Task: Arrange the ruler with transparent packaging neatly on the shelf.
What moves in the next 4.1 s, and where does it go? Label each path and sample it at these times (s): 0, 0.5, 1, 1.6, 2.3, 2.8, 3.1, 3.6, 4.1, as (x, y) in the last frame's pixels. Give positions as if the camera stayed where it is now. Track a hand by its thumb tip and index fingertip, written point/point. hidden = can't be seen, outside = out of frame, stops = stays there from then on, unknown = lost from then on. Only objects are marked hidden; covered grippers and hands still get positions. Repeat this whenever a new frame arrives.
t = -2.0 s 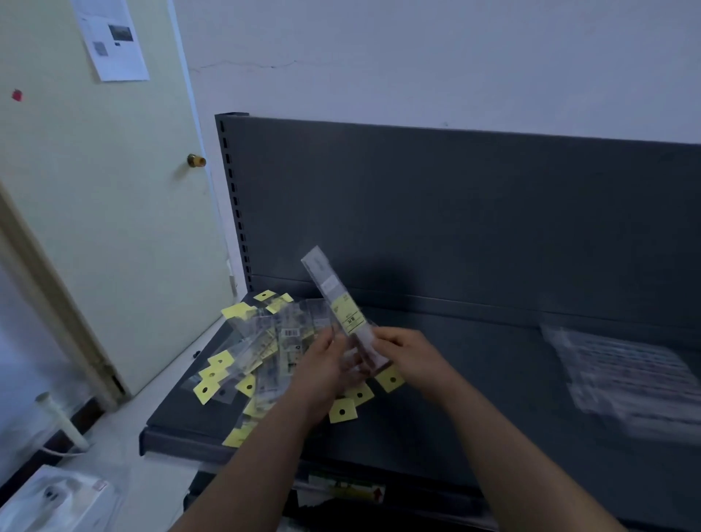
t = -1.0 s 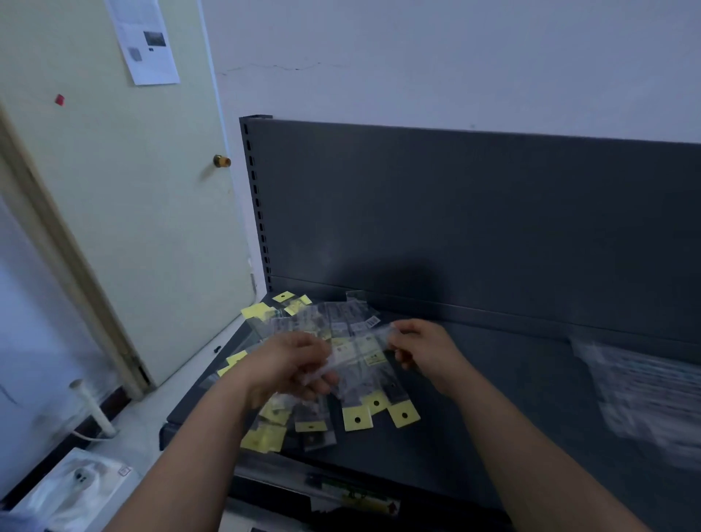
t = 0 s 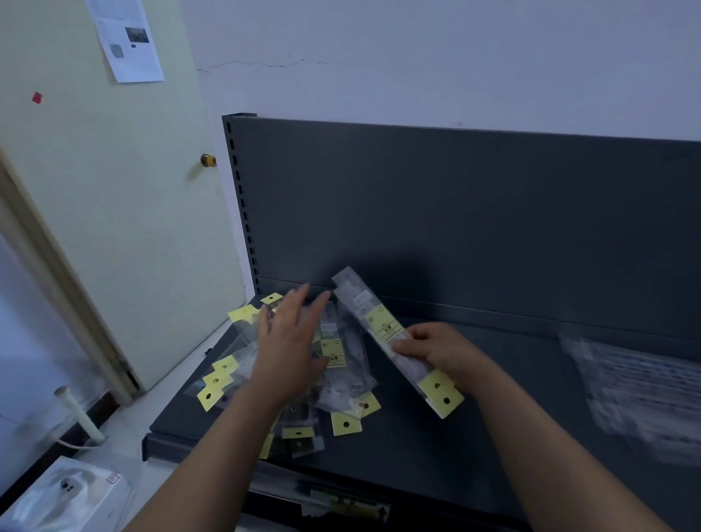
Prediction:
bunch of yellow-tabbed packaged rulers: (393, 339) (367, 292) (380, 336) (278, 329) (304, 340) (267, 349) (268, 355) (312, 350) (323, 353)
ruler in clear sleeve: hidden hidden hidden (355, 342) (339, 317) hidden hidden hidden hidden
yellow-tabbed packaged ruler: (334, 360) (334, 360) (334, 360) (334, 360) (334, 360) (334, 361) (341, 347) (360, 347) (353, 368)
left hand: (330, 352)/(325, 289) (365, 316)/(368, 325) (371, 328)/(386, 348) (281, 333)/(290, 322) (323, 338)/(325, 340) (288, 350)/(292, 339) (289, 361)/(293, 349) (324, 335)/(333, 341) (351, 367)/(346, 352)
right hand: (391, 347)/(392, 348) (444, 296)/(424, 315) (383, 333)/(382, 327) (350, 354)/(369, 355) (352, 349)/(348, 346) (327, 372)/(352, 369) (338, 360)/(350, 362) (370, 328)/(371, 325) (361, 334)/(367, 316)

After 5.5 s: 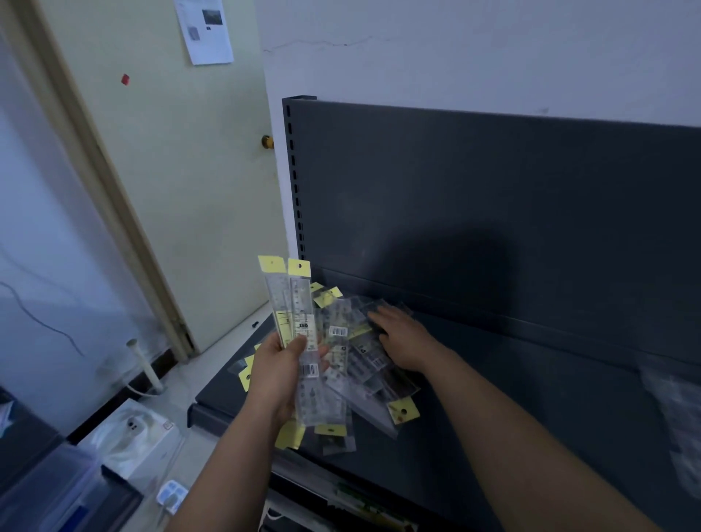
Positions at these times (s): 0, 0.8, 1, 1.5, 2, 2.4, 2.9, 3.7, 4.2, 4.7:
bunch of yellow-tabbed packaged rulers: (296, 340) (313, 340) (325, 336) (380, 340) (490, 360) (532, 380) (539, 371) (313, 315) (264, 307) (255, 307)
yellow-tabbed packaged ruler: hidden (377, 353) (389, 358) (470, 331) (534, 349) (571, 360) hidden hidden hidden hidden
left hand: (302, 338)/(308, 327) (316, 339)/(324, 334) (328, 335)/(337, 333) (381, 341)/(391, 340) (498, 364)/(508, 354) (539, 382)/(550, 377) (549, 378)/(554, 360) (315, 310)/(322, 305) (265, 304)/(274, 303) (258, 308)/(267, 305)
right hand: (381, 331)/(368, 306) (407, 344)/(404, 338) (427, 356)/(425, 339) (525, 346)/(525, 358) (577, 402)/(574, 408) (612, 427)/(608, 435) (576, 419)/(557, 407) (383, 350)/(370, 327) (346, 325)/(344, 311) (354, 295)/(344, 292)

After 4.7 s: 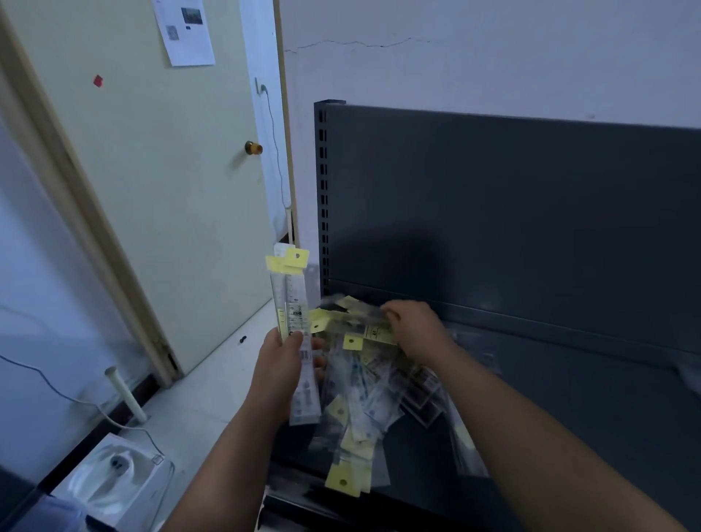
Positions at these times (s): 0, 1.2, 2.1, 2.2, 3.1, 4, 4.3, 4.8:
bunch of yellow-tabbed packaged rulers: (296, 332) (325, 342) (295, 345) (297, 342) (327, 340) (370, 354) (322, 345) (324, 355)
yellow-tabbed packaged ruler: hidden hidden (380, 315) (386, 291) (433, 328) (378, 355) hidden hidden
yellow-tabbed packaged ruler: hidden hidden hidden hidden (377, 362) (377, 364) (376, 365) (372, 344)
left hand: (300, 333)/(309, 329) (347, 335)/(345, 332) (309, 340)/(315, 340) (309, 338)/(315, 338) (334, 337)/(342, 341) (378, 350)/(376, 334) (336, 348)/(343, 341) (345, 354)/(349, 350)
right hand: (393, 310)/(379, 308) (381, 328)/(387, 322) (397, 307)/(389, 309) (403, 287)/(398, 284) (430, 304)/(426, 301) (380, 328)/(379, 326) (371, 346)/(398, 349) (381, 337)/(379, 348)

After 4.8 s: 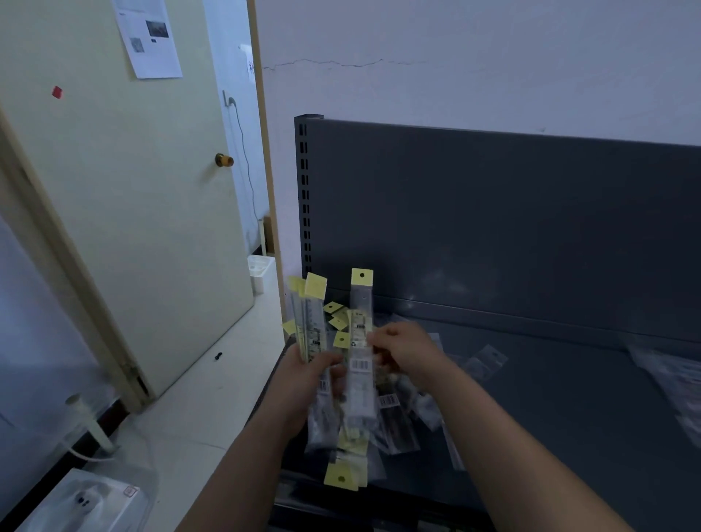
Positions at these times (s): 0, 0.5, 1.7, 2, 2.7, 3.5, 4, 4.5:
bunch of yellow-tabbed packaged rulers: (315, 358) (317, 359) (491, 320) (585, 347) (589, 403) (532, 341) (529, 343) (533, 357)
yellow-tabbed packaged ruler: (388, 395) (381, 381) hidden hidden hidden hidden hidden hidden
left hand: (336, 356)/(339, 352) (327, 364)/(332, 349) (462, 361)/(453, 331) (472, 384)/(462, 352) (520, 392)/(512, 376) (475, 336)/(472, 322) (506, 357)/(479, 336) (520, 375)/(487, 337)
right hand: (368, 337)/(367, 348) (369, 377)/(391, 373) (488, 359)/(482, 339) (589, 381)/(577, 361) (633, 424)/(633, 407) (564, 350)/(563, 332) (555, 344)/(555, 333) (559, 365)/(556, 337)

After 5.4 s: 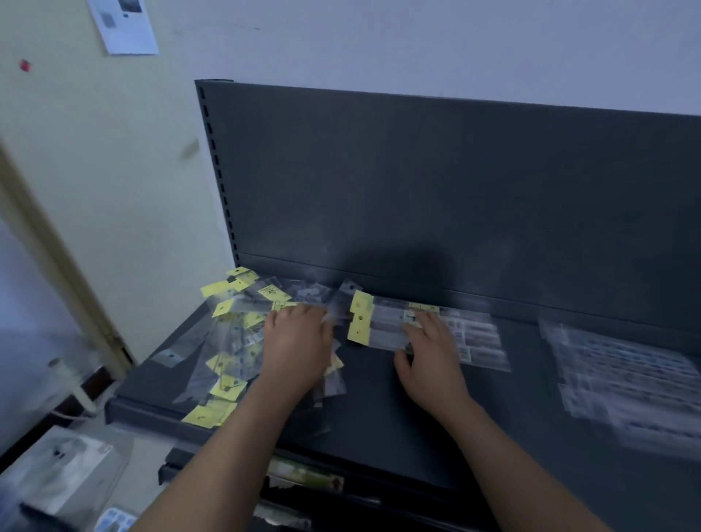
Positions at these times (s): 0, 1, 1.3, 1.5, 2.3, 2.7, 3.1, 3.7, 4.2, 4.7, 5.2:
bunch of yellow-tabbed packaged rulers: (425, 330) (407, 327) stops
bunch of clear-sleeved rulers: hidden (180, 316) (182, 339) (181, 332) (216, 307) (229, 321) (222, 334) (215, 316) (238, 328) (216, 317) (227, 327)
ruler in clear sleeve: hidden hidden (220, 332) (229, 335) (268, 323) hidden hidden hidden hidden hidden hidden
ruler in clear sleeve: hidden hidden hidden hidden hidden hidden (309, 318) (293, 292) (267, 346) hidden hidden
left hand: (326, 315)/(325, 315) (212, 354)/(182, 350) (190, 337)/(189, 346) (174, 327)/(182, 324) (214, 311)/(228, 304) (231, 323)/(240, 309) (224, 331)/(239, 322) (215, 303)/(231, 307) (239, 359)/(251, 338) (228, 321)/(233, 325) (229, 342)/(238, 329)
right hand: (401, 347)/(401, 324) (217, 355)/(246, 331) (219, 354)/(239, 346) (232, 351)/(242, 347) (269, 315)/(265, 312) (251, 308)/(261, 314) (293, 337)/(316, 353) (328, 316)/(329, 315) (293, 319)/(299, 311) (281, 369)/(313, 346) (320, 364)/(336, 351)

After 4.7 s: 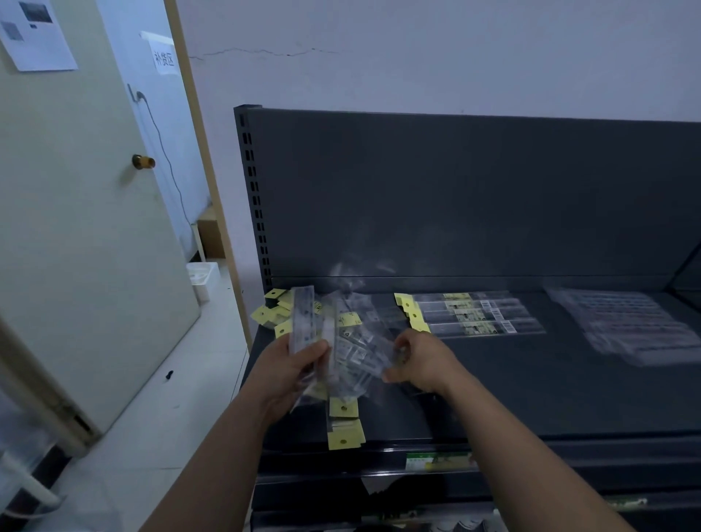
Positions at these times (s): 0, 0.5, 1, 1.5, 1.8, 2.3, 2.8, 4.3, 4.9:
bunch of clear-sleeved rulers: (310, 342) (313, 351) (324, 349) (355, 343) (357, 347) (331, 349) (326, 352) (352, 320) (234, 334)
ruler in clear sleeve: hidden hidden hidden hidden hidden (414, 361) (409, 326) hidden hidden
left hand: (328, 343)/(325, 347) (322, 365)/(324, 350) (336, 356)/(336, 345) (348, 341)/(362, 336) (344, 332)/(360, 341) (329, 344)/(339, 340) (330, 340)/(340, 348) (305, 311)/(327, 315) (248, 314)/(255, 308)
right hand: (379, 378)/(394, 350) (409, 364)/(419, 349) (421, 329)/(425, 346) (365, 345)/(366, 349) (375, 335)/(373, 338) (405, 352)/(419, 347) (416, 344)/(410, 343) (394, 328)/(402, 314) (327, 371)/(345, 350)

